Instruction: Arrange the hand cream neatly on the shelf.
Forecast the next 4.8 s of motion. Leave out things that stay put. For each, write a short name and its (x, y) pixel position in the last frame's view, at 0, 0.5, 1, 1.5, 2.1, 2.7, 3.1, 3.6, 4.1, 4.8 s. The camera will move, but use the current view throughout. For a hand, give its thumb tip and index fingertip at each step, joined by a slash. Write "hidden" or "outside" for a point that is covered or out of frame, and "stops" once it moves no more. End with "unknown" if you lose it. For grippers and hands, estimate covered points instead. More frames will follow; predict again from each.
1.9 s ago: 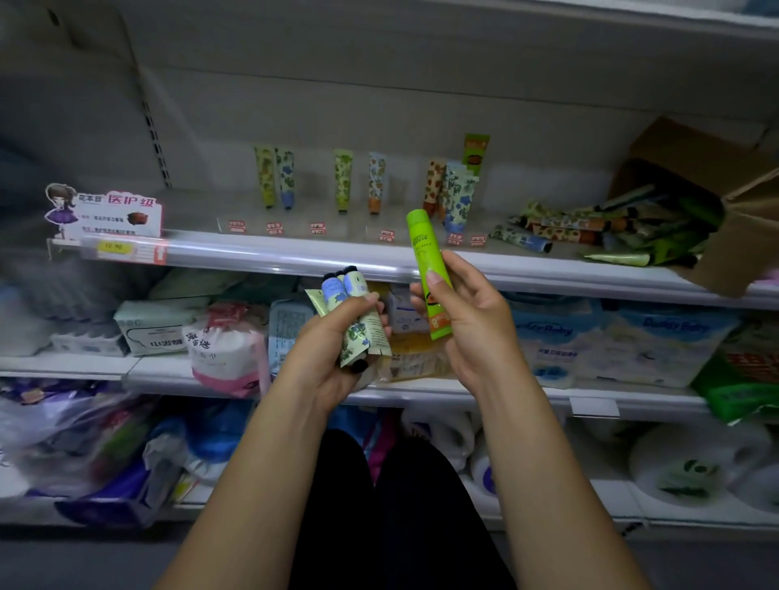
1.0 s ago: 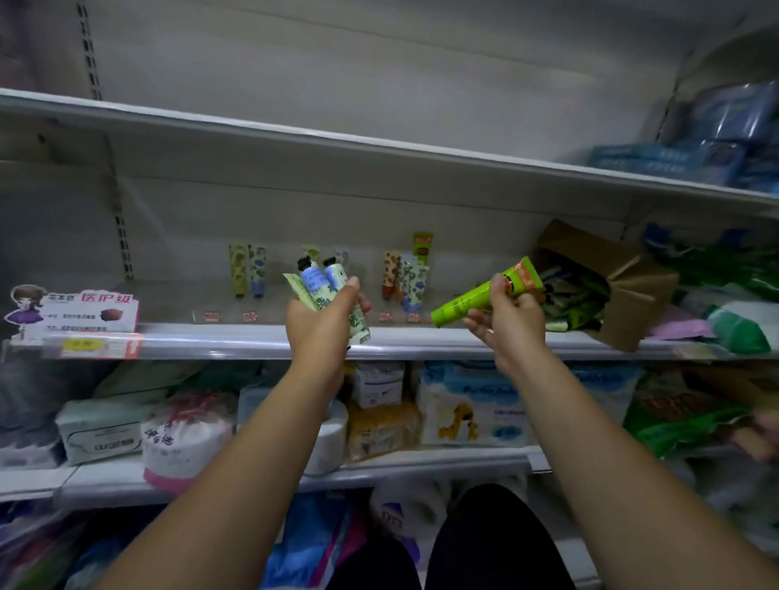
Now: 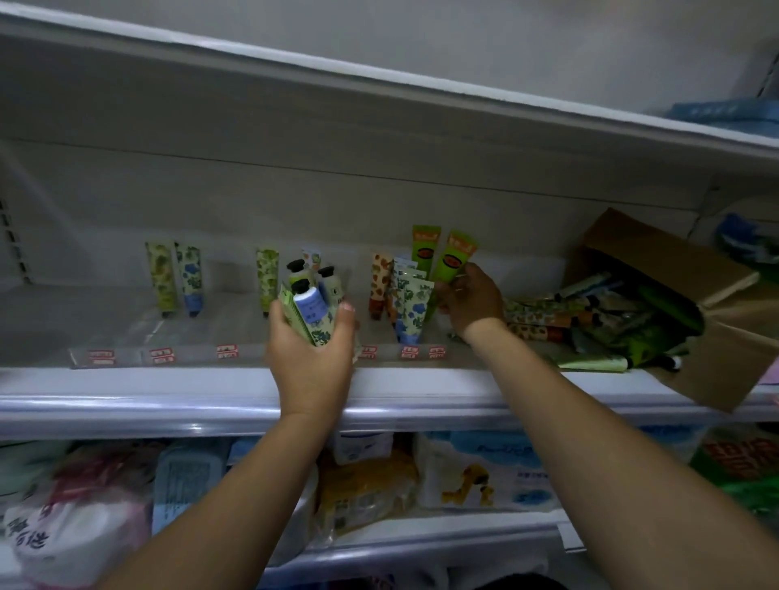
large bright green tube: (448, 270) (439, 272) (438, 275) (433, 273) (429, 273) (429, 265) stops
blue floral hand cream tube: (332, 294) (339, 297) (349, 298) (352, 297) (349, 299) (335, 307) (319, 312) (314, 312) (279, 303) (200, 261)
green floral hand cream tube: (298, 275) (300, 275) (307, 276) (307, 275) (303, 274) (288, 275) (277, 277) (251, 277) (222, 265) (56, 258)
blue floral hand cream tube: (315, 316) (316, 316) (321, 316) (319, 315) (315, 314) (297, 312) (284, 314) (267, 317) (224, 306) (79, 289)
yellow-green hand cream tube: (293, 313) (293, 314) (300, 315) (298, 313) (293, 313) (275, 312) (264, 316) (239, 317) (194, 299) (49, 298)
left hand: (346, 304)/(322, 295) (349, 301)/(326, 300) (353, 303)/(330, 300) (351, 304)/(330, 303) (348, 305)/(325, 302) (332, 300)/(310, 294) (322, 299)/(309, 291) (292, 282)/(286, 285) (276, 296)/(260, 292) (111, 255)/(75, 256)
right hand: (432, 286)/(442, 281) (430, 293)/(444, 283) (430, 291)/(436, 281) (431, 290)/(433, 276) (429, 288)/(433, 281) (493, 243)/(492, 244) (348, 315)/(346, 309) (357, 330)/(355, 317) (337, 302)/(352, 270) (253, 267)/(255, 268)

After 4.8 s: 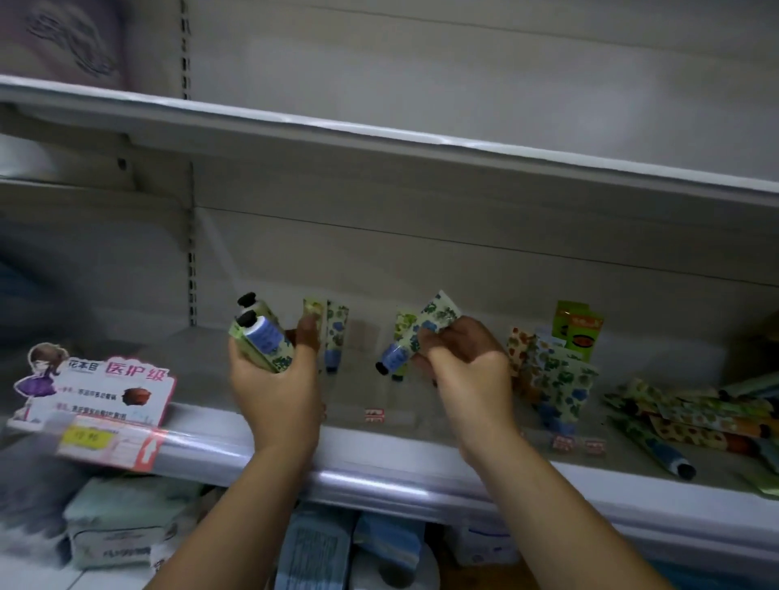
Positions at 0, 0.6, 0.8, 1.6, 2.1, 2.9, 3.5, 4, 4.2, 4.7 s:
blue floral hand cream tube: (417, 332) (361, 320) (357, 329) (354, 338) stops
green floral hand cream tube: (260, 313) (240, 318) (218, 330) (203, 335) (224, 331) (321, 358) (354, 330) (389, 333) (406, 323) (373, 334)
blue floral hand cream tube: (271, 342) (256, 344) (238, 352) (224, 360) (234, 357) (279, 360) (286, 360) (313, 357) (288, 355) (272, 353)
yellow-green hand cream tube: (250, 348) (234, 353) (215, 363) (203, 371) (211, 363) hidden hidden hidden hidden hidden
left hand: (305, 313)/(270, 311) (285, 317)/(251, 319) (265, 321)/(230, 324) (250, 326)/(212, 336) (262, 324)/(236, 333) (317, 325)/(326, 338) (331, 343)/(326, 348) (352, 351)/(344, 344) (327, 333)/(319, 349) (306, 325)/(304, 348)
right hand: (419, 334)/(423, 335) (373, 314)/(373, 309) (374, 323)/(371, 320) (362, 330)/(365, 330) (382, 304)/(387, 297) (354, 373)/(347, 372) (398, 329)/(410, 320) (394, 333)/(398, 323) (417, 315)/(436, 307) (383, 308)/(392, 303)

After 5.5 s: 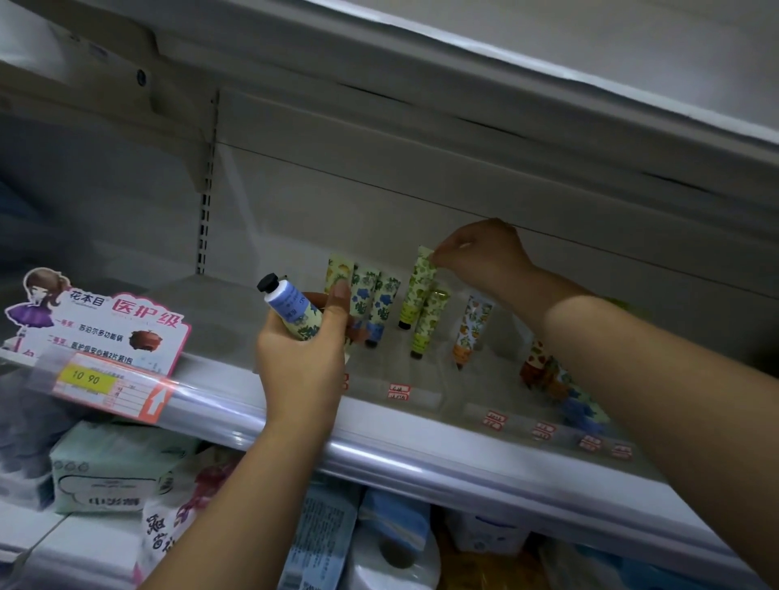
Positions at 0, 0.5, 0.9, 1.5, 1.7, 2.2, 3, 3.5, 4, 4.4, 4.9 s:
green floral hand cream tube: (417, 288) (407, 311) (404, 314) (408, 313) (429, 301) stops
blue floral hand cream tube: (295, 309) (297, 311) (299, 308) (304, 307) (321, 318) (343, 331) (471, 345) (486, 308) (409, 297) (364, 305) (361, 309)
yellow-green hand cream tube: hidden hidden hidden hidden (303, 292) (304, 295) (315, 313) (280, 313) (268, 311) stops
left hand: (338, 282)/(329, 308) (342, 283)/(334, 309) (345, 283)/(336, 312) (345, 283)/(332, 314) (341, 284)/(339, 306) (323, 266)/(348, 294) (363, 290)/(345, 319) (314, 274)/(317, 305) (274, 274)/(303, 308) stops
right hand: (431, 256)/(436, 260) (430, 275)/(428, 270) (421, 279)/(424, 281) (426, 265)/(428, 269) (442, 244)/(438, 250) (392, 296)/(390, 310) (459, 317)/(449, 323) (426, 302)/(437, 306) (381, 288)/(402, 303) (355, 302)/(372, 309) (349, 307)/(366, 323)

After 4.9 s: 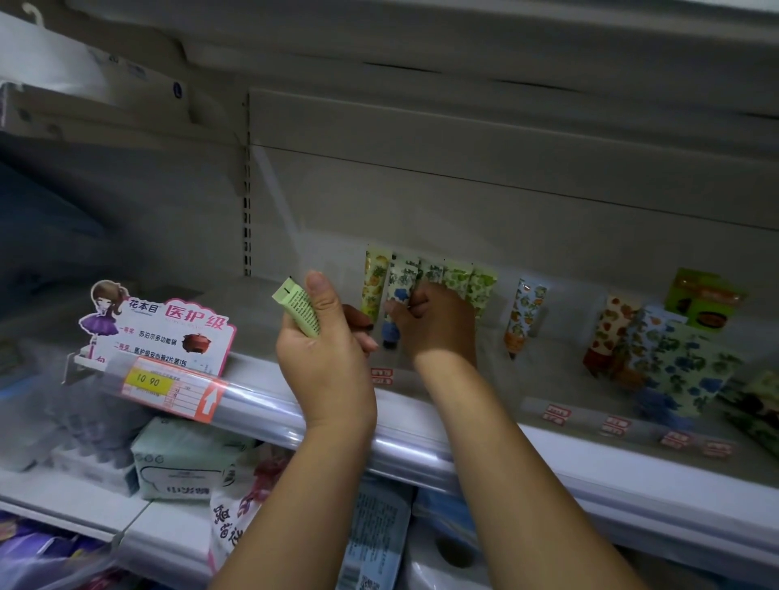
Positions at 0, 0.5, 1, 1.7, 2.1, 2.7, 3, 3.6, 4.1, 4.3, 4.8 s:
yellow-green hand cream tube: (301, 309) (304, 307) (342, 328) (377, 333) (410, 317) (397, 302) (391, 314) (351, 334) (339, 248) (340, 240) (343, 264)
left hand: (307, 271)/(337, 301) (307, 268)/(342, 305) (300, 274)/(362, 302) (351, 268)/(407, 303) (389, 279)/(388, 299) (373, 270)/(386, 285) (382, 276)/(376, 276) (371, 302)/(368, 292) (272, 279)/(296, 300) (261, 280)/(292, 315) (278, 293)/(301, 299)
right hand: (389, 299)/(408, 315) (418, 278)/(427, 300) (419, 316)/(417, 326) (402, 373)/(391, 363) (417, 356)/(438, 331) (423, 335)/(426, 331) (423, 317)/(421, 318) (364, 275)/(369, 273) (343, 191)/(356, 201) (339, 190)/(351, 193) (329, 228)/(345, 226)

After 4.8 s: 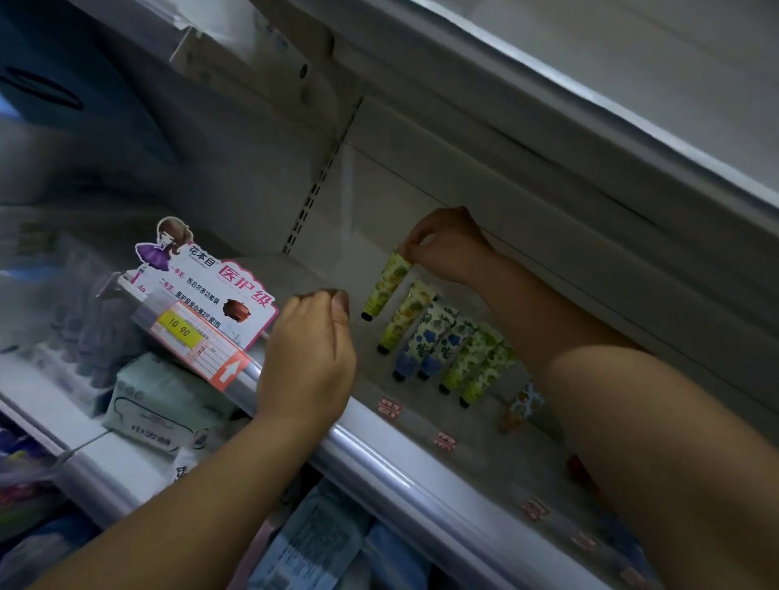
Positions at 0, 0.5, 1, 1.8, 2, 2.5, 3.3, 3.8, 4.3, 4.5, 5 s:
yellow-green hand cream tube: (386, 285) (389, 283) (389, 286) (385, 304) stops
left hand: (332, 297)/(345, 308) (333, 294)/(347, 315) (336, 296)/(345, 323) (331, 295)/(344, 323) (335, 296)/(346, 324) (368, 299)/(357, 336) outside outside outside outside outside
right hand: (389, 249)/(404, 253) (395, 245)/(403, 250) (394, 249)/(405, 254) (389, 259)/(403, 265) (393, 255)/(408, 264) (441, 257)/(452, 247) outside outside outside outside outside

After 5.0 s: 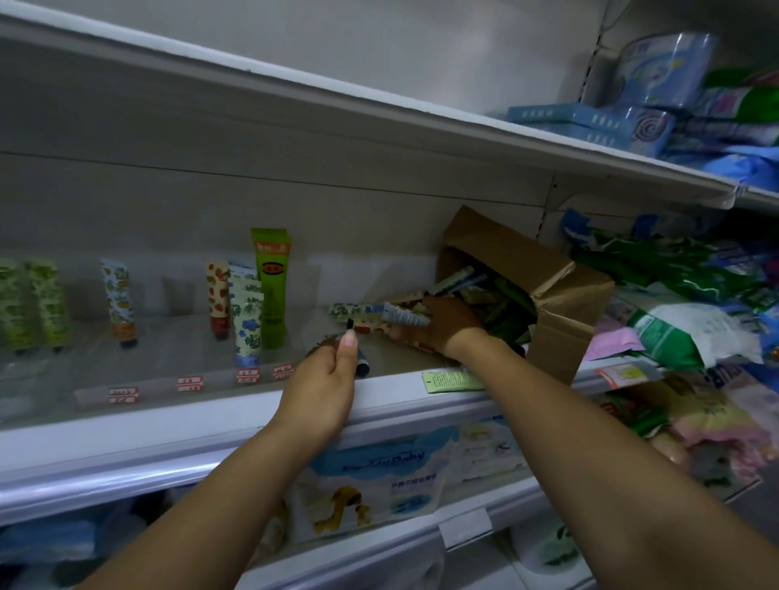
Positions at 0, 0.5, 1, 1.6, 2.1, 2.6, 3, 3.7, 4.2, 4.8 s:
blue floral hand cream tube: (353, 359) (359, 331) (365, 305) (373, 307) (341, 280) (197, 277) outside outside outside outside
red and cream patterned tube: (393, 345) (393, 345) (393, 345) (428, 349) (392, 308) (254, 304) outside outside outside outside
light blue tube with orange fruit print: hidden (427, 304) (443, 320) (446, 325) (438, 308) (348, 284) outside outside outside outside
pale blue hand cream tube: (407, 316) (436, 271) (471, 278) (475, 283) (464, 263) (389, 219) (46, 263) outside outside outside
pale green hand cream tube: hidden hidden hidden hidden hidden (331, 311) (205, 350) outside outside outside
left hand: (351, 329)/(359, 361) (357, 341)/(339, 352) (365, 336)/(362, 335) (433, 329)/(392, 339) (389, 307)/(368, 301) (267, 286)/(265, 280) outside outside outside outside
right hand: (389, 334)/(417, 313) (413, 283)/(425, 287) (451, 268)/(448, 281) (453, 275)/(452, 286) (442, 252)/(439, 267) (357, 199)/(343, 247) outside outside outside outside

